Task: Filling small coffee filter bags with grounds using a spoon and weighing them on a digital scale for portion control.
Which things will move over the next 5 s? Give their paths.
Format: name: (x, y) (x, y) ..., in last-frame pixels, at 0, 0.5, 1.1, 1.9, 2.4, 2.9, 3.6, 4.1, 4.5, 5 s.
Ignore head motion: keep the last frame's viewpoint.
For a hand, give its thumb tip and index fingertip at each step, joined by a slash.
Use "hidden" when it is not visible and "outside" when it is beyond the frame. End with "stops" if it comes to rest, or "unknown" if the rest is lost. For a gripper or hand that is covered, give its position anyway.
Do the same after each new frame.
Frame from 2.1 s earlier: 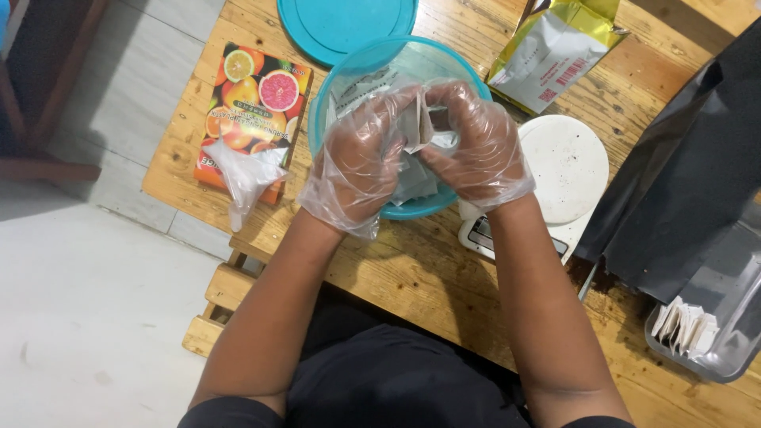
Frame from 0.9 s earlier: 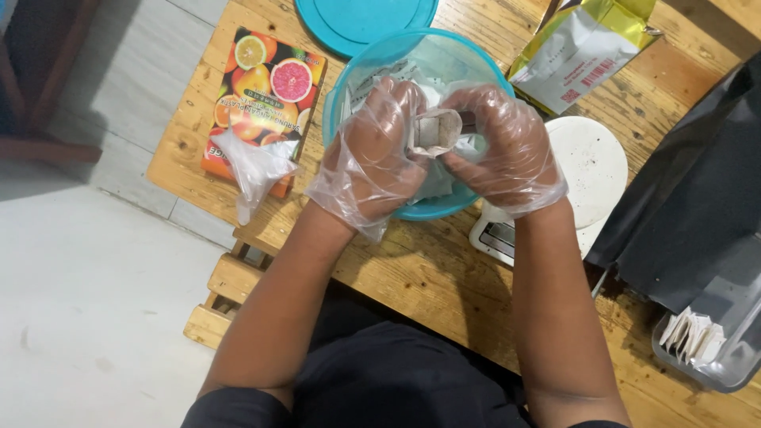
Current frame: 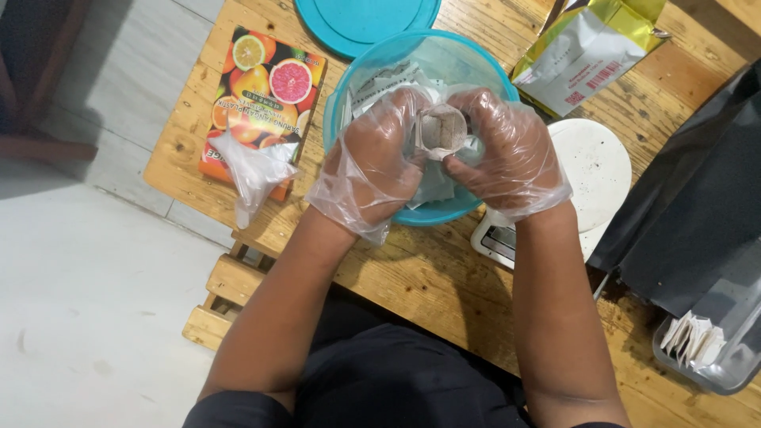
white paper coffee filter bag: (441, 131) (445, 129) (554, 166) (668, 239) (617, 286) (610, 298) (609, 315) (630, 316) (639, 300) (643, 299)
long metal spoon: (602, 287) (602, 287) hidden hidden hidden hidden (607, 291) (625, 305) (637, 304) hidden
left hand: (428, 142)/(430, 102) (437, 132)/(440, 91) (524, 171)/(548, 127) (624, 233)/(668, 200) (638, 290)/(638, 265) (583, 300)/(610, 277) (590, 315)/(614, 294) (608, 312)/(633, 291) (619, 304)/(643, 277) (624, 296)/(648, 271)
right hand: (438, 146)/(451, 104) (437, 144)/(451, 99) (543, 180)/(573, 141) (660, 263)/(685, 222) (576, 282)/(620, 254) (633, 312)/(663, 291) (598, 309)/(602, 318) (622, 313)/(622, 311) (635, 310)/(633, 315) (621, 297)/(616, 301)

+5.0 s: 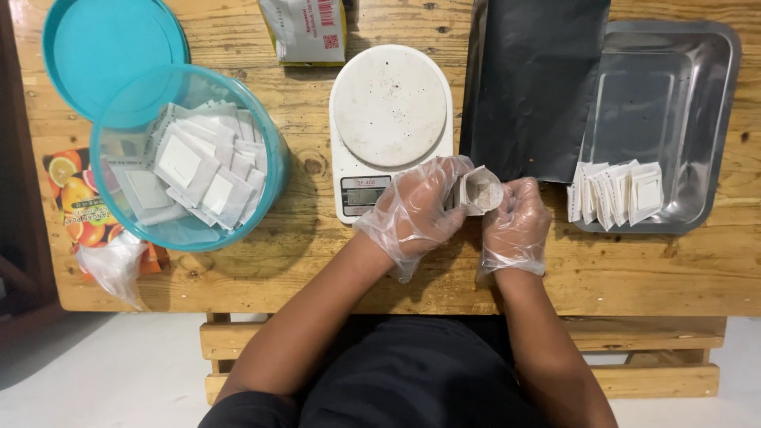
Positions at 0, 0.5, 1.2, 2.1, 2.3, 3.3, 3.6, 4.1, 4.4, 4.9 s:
white paper coffee filter bag: (480, 191) (486, 198) (481, 237) (433, 172) (443, 144) (391, 114) (412, 125) (444, 165) (452, 177) (462, 175)
long metal spoon: hidden hidden (518, 230) (524, 218) (524, 193) (411, 104) (444, 117) (616, 211) (560, 227) (510, 209)
left hand: (461, 199)/(473, 162) (465, 208)/(476, 171) (460, 244)/(472, 209) (404, 173)/(410, 147) (429, 166)/(425, 130) (409, 126)/(403, 105) (405, 136)/(399, 109) (429, 177)/(426, 145) (441, 189)/(435, 162) (447, 190)/(444, 162)
right hand: (504, 191)/(502, 197) (508, 194)/(499, 201) (535, 250)/(525, 252) (555, 233)/(548, 255) (560, 213)/(555, 238) (389, 93)/(389, 110) (410, 118)/(413, 117) (653, 197)/(645, 196) (591, 226)/(586, 221) (527, 208)/(519, 190)

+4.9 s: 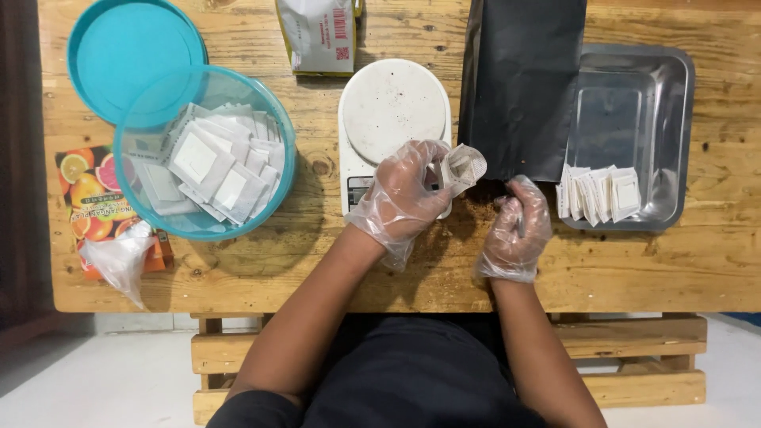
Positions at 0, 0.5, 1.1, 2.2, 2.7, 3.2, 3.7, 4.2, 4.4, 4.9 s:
white paper coffee filter bag: (463, 168) (464, 153) (457, 162) (443, 153) (432, 145) (436, 150) (444, 159) (445, 157) (438, 155) (443, 161)
long metal spoon: (505, 202) (510, 207) (517, 205) (493, 183) (443, 150) (576, 189) (532, 209) (513, 204) (529, 213) (471, 195)
left hand: (449, 182)/(446, 156) (453, 168)/(448, 142) (446, 176)/(441, 151) (427, 160)/(427, 135) (413, 156)/(419, 128) (423, 152)/(420, 135) (429, 163)/(430, 143) (432, 168)/(431, 142) (426, 164)/(422, 139) (434, 166)/(429, 142)
right hand: (520, 201)/(513, 185) (503, 189)/(494, 172) (531, 208)/(515, 201) (508, 179)/(497, 178) (443, 156)/(434, 150) (606, 165)/(590, 214) (552, 215)/(544, 210) (528, 205)/(523, 204) (551, 217)/(547, 215) (497, 222)/(483, 209)

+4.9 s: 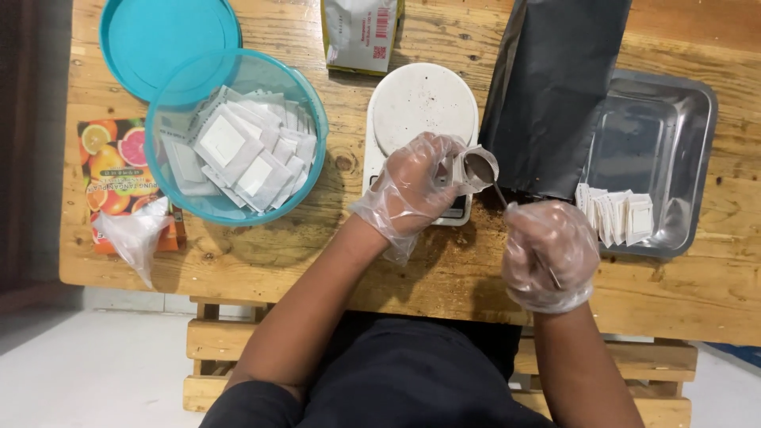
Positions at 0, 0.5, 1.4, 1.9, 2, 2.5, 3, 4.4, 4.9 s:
white paper coffee filter bag: (476, 170) (480, 174) (480, 184) (460, 185) (455, 178) (431, 165) (426, 126) (421, 121) (421, 121)
long metal spoon: (507, 207) (563, 222) hidden hidden hidden hidden hidden hidden hidden
left hand: (466, 174)/(464, 150) (480, 186)/(468, 155) (454, 183)/(482, 152) (448, 173)/(454, 171) (437, 168)/(439, 171) (409, 152)/(409, 152) (406, 106)/(406, 111) (386, 133)/(379, 121) (396, 115)/(387, 96)
right hand: (529, 236)/(518, 222) (583, 220)/(573, 225) (477, 197)/(503, 157) (466, 179)/(480, 173) (457, 176)/(466, 172) (451, 158)/(456, 152) (450, 112)/(454, 107) (452, 125)/(459, 116) (454, 109)/(461, 99)

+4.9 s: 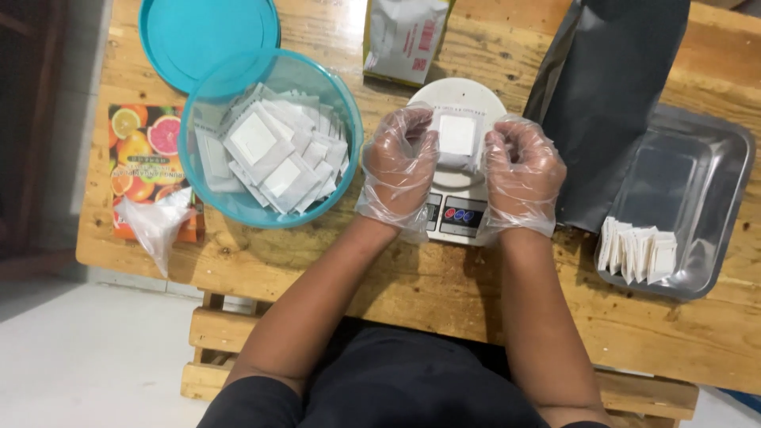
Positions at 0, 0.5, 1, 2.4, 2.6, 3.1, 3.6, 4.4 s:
white paper coffee filter bag: (457, 138) (456, 134) (463, 133) (584, 170) (642, 193) (748, 249) (741, 261) (694, 251)
left hand: (432, 133)/(426, 113) (429, 124)/(430, 94) (440, 120)/(440, 101) (568, 152)/(581, 151) (632, 172)/(648, 171) (746, 223)/outside (739, 236)/(756, 242) (660, 215)/(671, 222)
right hand: (490, 132)/(499, 123) (479, 132)/(490, 114) (475, 138)/(489, 120) (607, 172)/(618, 175) (663, 199)/(677, 199) (759, 264)/outside (748, 275)/outside (709, 267)/(708, 260)

